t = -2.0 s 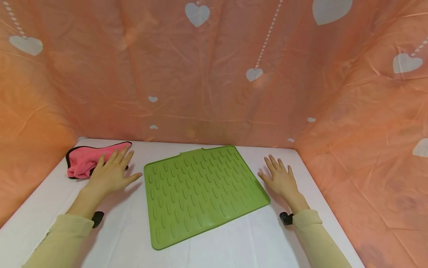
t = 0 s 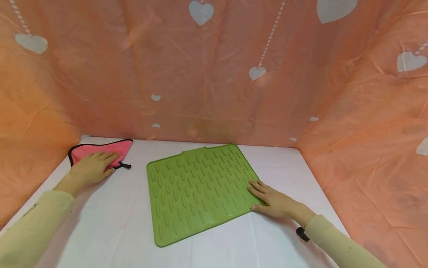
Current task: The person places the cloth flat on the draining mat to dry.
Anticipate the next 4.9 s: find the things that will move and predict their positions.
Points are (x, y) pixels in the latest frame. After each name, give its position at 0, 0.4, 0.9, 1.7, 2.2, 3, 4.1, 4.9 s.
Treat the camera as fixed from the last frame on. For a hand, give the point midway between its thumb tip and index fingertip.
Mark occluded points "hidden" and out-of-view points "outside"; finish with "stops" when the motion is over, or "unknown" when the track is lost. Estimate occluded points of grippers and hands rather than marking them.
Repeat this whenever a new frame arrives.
pink cloth with black trim: (98, 153) (97, 153) (96, 155) (107, 159) (146, 149) (202, 181) (201, 191) (195, 186)
left hand: (113, 163) (115, 163) (114, 164) (118, 150) (148, 142) (202, 179) (198, 180) (174, 162)

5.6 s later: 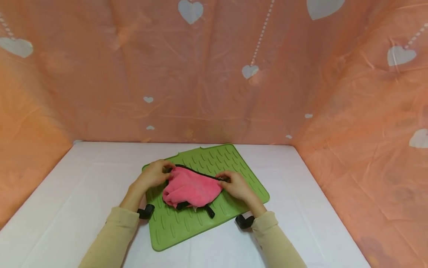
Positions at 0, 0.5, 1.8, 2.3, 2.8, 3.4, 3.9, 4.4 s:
pink cloth with black trim: (191, 188) (192, 184) (185, 180) (184, 180) (186, 181) (188, 181) (186, 178) (182, 177)
left hand: (172, 171) (166, 162) (154, 168) (163, 166) (175, 177) (178, 182) (174, 169) (168, 164)
right hand: (214, 180) (218, 170) (206, 157) (210, 161) (201, 184) (201, 186) (202, 166) (195, 159)

